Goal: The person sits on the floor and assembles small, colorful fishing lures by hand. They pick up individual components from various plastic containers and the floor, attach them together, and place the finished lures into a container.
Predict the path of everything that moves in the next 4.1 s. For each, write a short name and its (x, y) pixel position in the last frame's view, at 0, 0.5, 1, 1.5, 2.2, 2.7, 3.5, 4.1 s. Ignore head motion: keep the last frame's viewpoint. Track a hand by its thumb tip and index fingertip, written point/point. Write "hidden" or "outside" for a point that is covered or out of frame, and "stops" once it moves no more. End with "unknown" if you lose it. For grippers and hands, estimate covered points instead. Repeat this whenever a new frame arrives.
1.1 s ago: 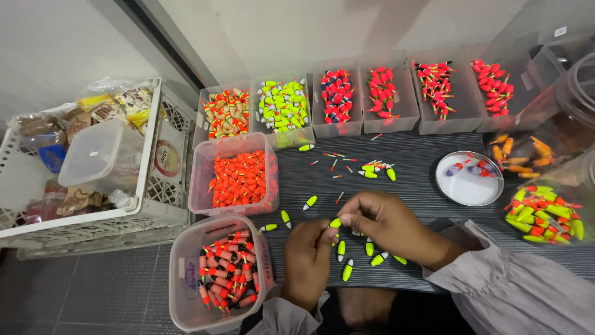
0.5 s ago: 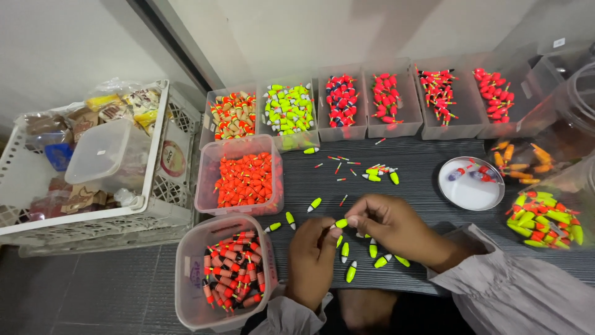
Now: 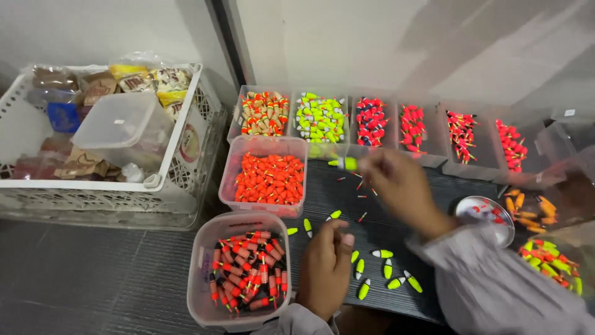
yellow and white lure body: (354, 256) (354, 254) (355, 240) (357, 239) (354, 239) (354, 240) (353, 239) hidden
thin red-tipped lure stem: (359, 192) (361, 207) (363, 221) hidden hidden hidden hidden hidden
left hand: (348, 236)/(346, 225) (352, 261)/(349, 244) (355, 248)/(357, 237) (360, 244)/(359, 234) (358, 242)/(356, 238) (355, 239)/(358, 245) (358, 245)/(354, 240) (349, 243)/(333, 218)
right hand: (362, 164)/(365, 177) (339, 178)/(344, 181) (373, 222)/(366, 221) (369, 234)/(365, 232) (366, 238)/(367, 242) (364, 237)/(367, 239) (361, 237)/(359, 232) (322, 131)/(322, 132)

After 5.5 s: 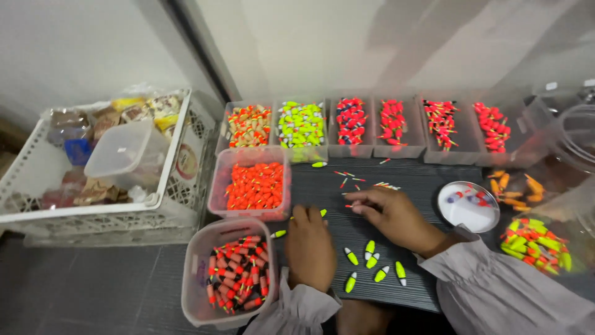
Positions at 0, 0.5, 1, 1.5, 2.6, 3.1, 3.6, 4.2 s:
yellow and white lure body: (322, 213) (346, 217) (349, 218) (349, 219) (346, 214) (341, 214) (324, 169) hidden
left hand: (323, 222)/(320, 217) (345, 224)/(346, 215) (345, 225)/(348, 215) (346, 225)/(346, 215) (345, 213)/(351, 222) (335, 210)/(342, 229) (336, 218)/(325, 203) (322, 241)/(323, 239)
right hand: (355, 208)/(346, 196) (361, 201)/(347, 199) (352, 209)/(351, 211) (354, 206)/(354, 213) (358, 203)/(357, 209) (352, 205)/(352, 210) (335, 164)/(338, 170) (342, 198)/(345, 194)

